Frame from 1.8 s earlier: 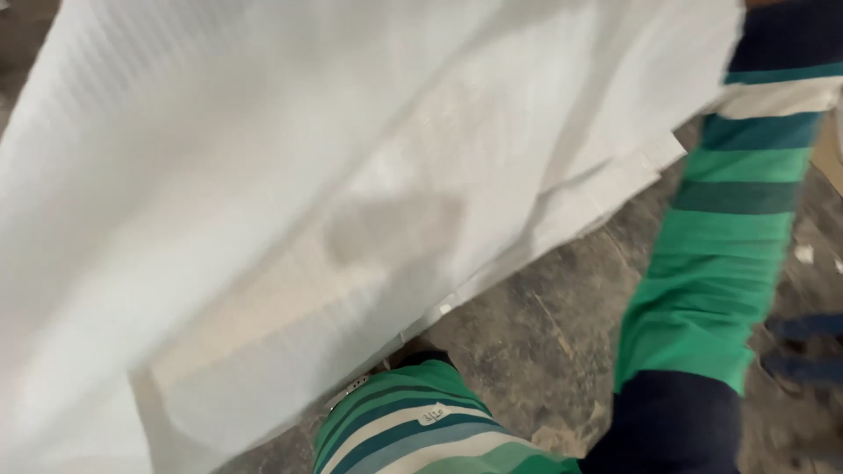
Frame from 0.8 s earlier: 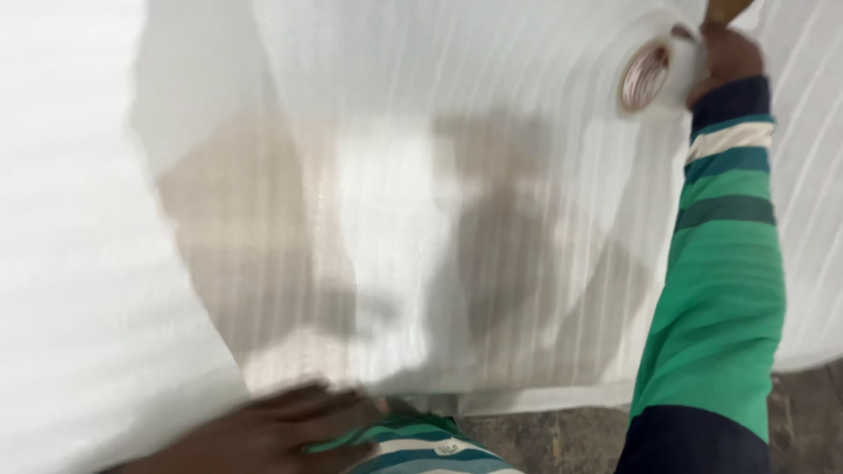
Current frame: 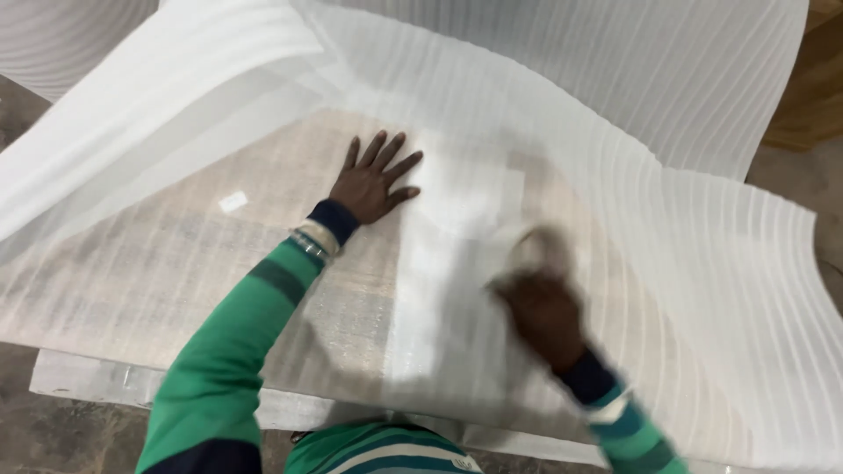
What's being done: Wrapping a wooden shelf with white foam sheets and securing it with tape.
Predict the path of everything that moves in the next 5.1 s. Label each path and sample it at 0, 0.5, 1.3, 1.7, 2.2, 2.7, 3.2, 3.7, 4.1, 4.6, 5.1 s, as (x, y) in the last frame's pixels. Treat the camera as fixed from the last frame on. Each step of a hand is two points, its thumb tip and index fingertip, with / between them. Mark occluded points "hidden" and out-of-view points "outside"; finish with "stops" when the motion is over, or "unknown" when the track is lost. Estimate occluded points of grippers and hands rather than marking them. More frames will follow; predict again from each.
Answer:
roll of clear tape: (524, 254) (512, 291) (523, 282) (540, 269) (551, 314) (557, 351) (572, 360) (569, 362) (575, 362) (567, 355) (566, 353)
white foam sheet: (421, 237) (418, 255) (441, 265) (421, 254) (408, 244) (433, 254) (441, 266) (414, 281) (402, 276) (419, 278) (437, 267)
left hand: (416, 194)/(418, 152) (409, 142)/(374, 151) (403, 226)/(416, 190) (478, 319)/(497, 281) (498, 258)/(492, 216) (513, 174)/(511, 135) (505, 154)/(468, 154) (500, 160)/(473, 156) (503, 155)/(476, 156) (483, 147)/(460, 146) (480, 136)/(466, 138)
right hand: (505, 292)/(497, 284) (489, 329)/(481, 322) (502, 316)/(494, 310) (514, 295)/(513, 285) (515, 326)/(515, 313) (522, 359)/(522, 347) (540, 376)/(536, 362) (539, 379)/(538, 368) (542, 382)/(544, 367) (537, 375)/(535, 362) (532, 369)/(530, 358)

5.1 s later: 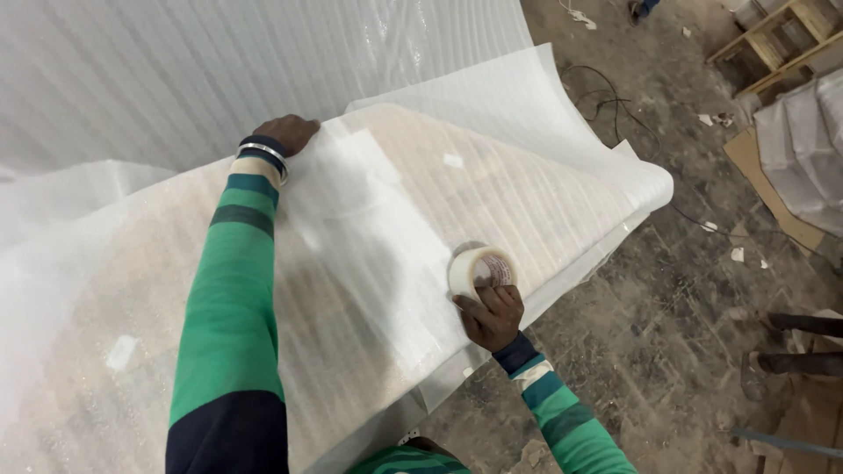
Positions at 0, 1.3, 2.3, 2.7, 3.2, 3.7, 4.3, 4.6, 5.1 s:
roll of clear tape: (482, 274) (471, 250) (477, 368) (469, 364) (505, 412) (506, 387) (477, 351) (463, 335) (516, 360)
white foam sheet: (342, 263) (362, 213) stops
left hand: (315, 122)/(305, 130) (428, 286)/(417, 236) (359, 153)/(349, 151) (429, 289)/(424, 240) (393, 202)/(377, 169) (400, 258)/(374, 236) (462, 317)/(463, 310) (457, 298)/(454, 295) (452, 291)/(455, 262)
right hand: (464, 303)/(457, 295) (448, 263)/(446, 252) (458, 351)/(458, 308) (461, 344)/(456, 310) (494, 381)/(485, 369) (478, 362)/(469, 350) (452, 321)/(456, 309) (451, 304)/(443, 300) (490, 334)/(486, 326)

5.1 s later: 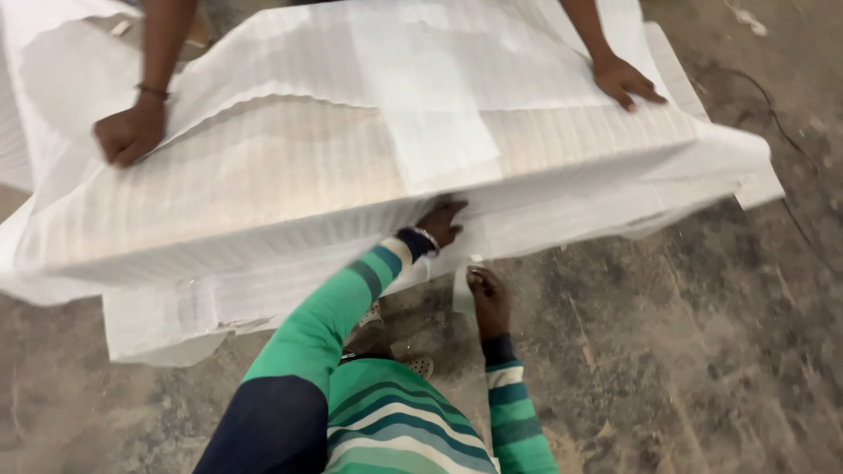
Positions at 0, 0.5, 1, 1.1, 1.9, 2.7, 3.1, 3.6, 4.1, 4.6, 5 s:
roll of clear tape: (465, 287) (421, 101) (496, 95) (520, 96) (524, 93) (443, 108) stops
white foam sheet: (395, 132) (395, 132) (423, 135) (449, 137) (410, 153) (340, 157) (325, 173) (303, 175) (306, 175) (287, 176) (337, 161)
left hand: (453, 234)/(465, 207) (357, 243)/(357, 222) (67, 133)/(98, 141) (79, 142)/(126, 146) (115, 185)/(120, 176) (169, 223)/(166, 194) (198, 306)/(153, 276) (208, 309)/(180, 301) (122, 330)/(152, 323) (189, 336)/(149, 338) (212, 313)/(217, 314)
right hand: (468, 277)/(468, 270) (417, 117)/(412, 93) (480, 125)/(491, 86) (499, 123)/(513, 91) (506, 113)/(520, 89) (390, 147)/(385, 79) (281, 130)/(228, 96) (235, 137)/(201, 115) (225, 117)/(205, 113) (223, 126)/(205, 113) (249, 114)/(230, 111)

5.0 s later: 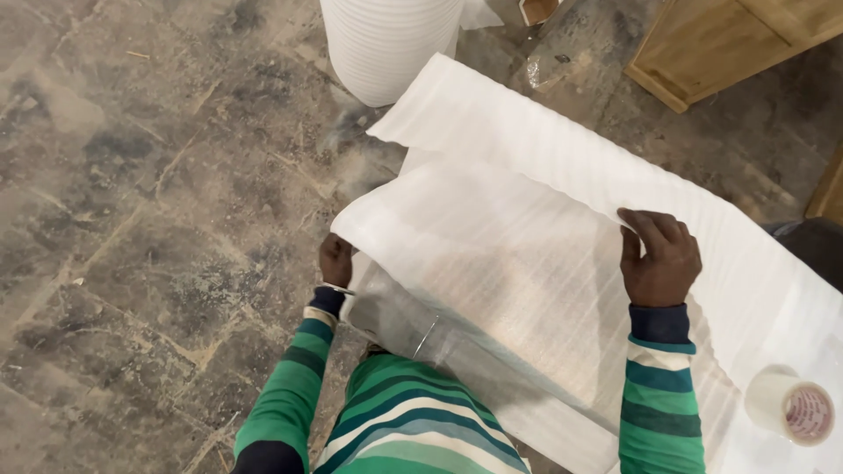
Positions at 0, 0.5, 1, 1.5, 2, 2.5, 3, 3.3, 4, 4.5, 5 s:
white foam sheet: (580, 270) (584, 270) (617, 306) (620, 305) (600, 289) (565, 308) (555, 308) (577, 312) (657, 336) (659, 344) (695, 365)
left hand: (345, 237)/(345, 240) (285, 185)/(286, 177) (566, 286)/(582, 245) (516, 270)/(540, 228) (538, 278)/(535, 237) (506, 291)/(507, 286) (511, 281)/(488, 297) (505, 279)/(489, 286) (443, 277)/(435, 267) (382, 305)/(375, 285) (498, 324)/(499, 317)
right hand: (627, 229)/(624, 218) (570, 270)/(561, 262) (662, 280)/(681, 259) (570, 256)/(594, 224) (533, 246)/(531, 221) (536, 190)/(550, 149) (505, 194)/(504, 172) (533, 198)/(530, 177) (546, 314)/(526, 288) (533, 332)/(522, 317) (536, 297)/(530, 288)

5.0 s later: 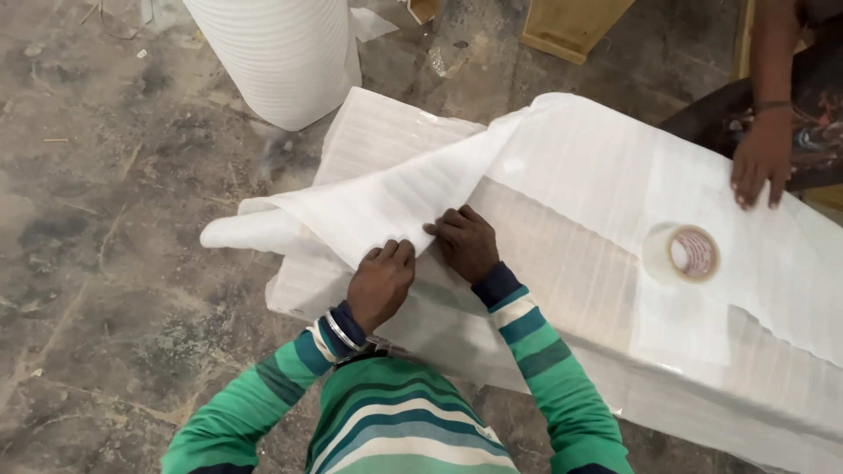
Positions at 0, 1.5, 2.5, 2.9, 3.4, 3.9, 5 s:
roll of clear tape: (681, 253) (402, 180) (408, 223) (414, 224) (407, 291) (413, 292) (405, 281)
white foam sheet: (566, 244) (550, 215) (573, 248) (568, 228) (544, 205) stops
left hand: (404, 269)/(404, 262) (399, 175)/(375, 128) (405, 176)/(403, 178) (424, 179)/(418, 144) (383, 186)/(392, 175) (374, 218)/(369, 176) (426, 254)/(420, 250)
right hand: (442, 235)/(432, 228) (406, 211)/(412, 202) (422, 248)/(418, 231) (416, 242)/(446, 220) (413, 282)/(411, 282) (419, 277)/(416, 279) (418, 255)/(425, 253)

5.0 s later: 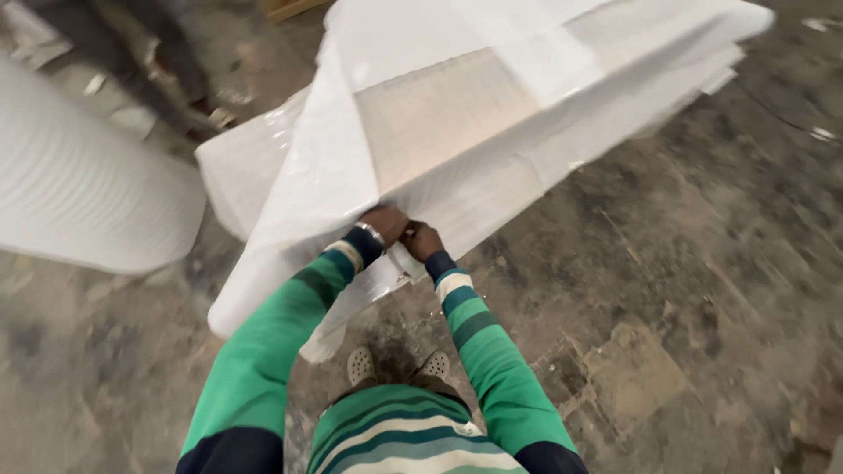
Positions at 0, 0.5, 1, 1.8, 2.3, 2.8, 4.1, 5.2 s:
roll of clear tape: (408, 262) (395, 257) (508, 264) (681, 95) (553, 4) (671, 11) outside outside
white foam sheet: (435, 112) (435, 112) (435, 112) (435, 112) (435, 112) (435, 112) (446, 167) (445, 147)
left hand: (403, 228)/(396, 229) (398, 227)/(393, 229) (429, 199)/(447, 175) (581, 206)/(582, 194) (637, 168)/(641, 154) (700, 72)/(689, 62) (606, 85)/(575, 100) (593, 82)/(576, 88)
right hand: (399, 233)/(402, 226) (400, 231)/(400, 228) (511, 251)/(507, 250) (675, 105)/(682, 79) (563, 32)/(546, 8) (672, 37)/outside (578, 4)/(556, 3) outside

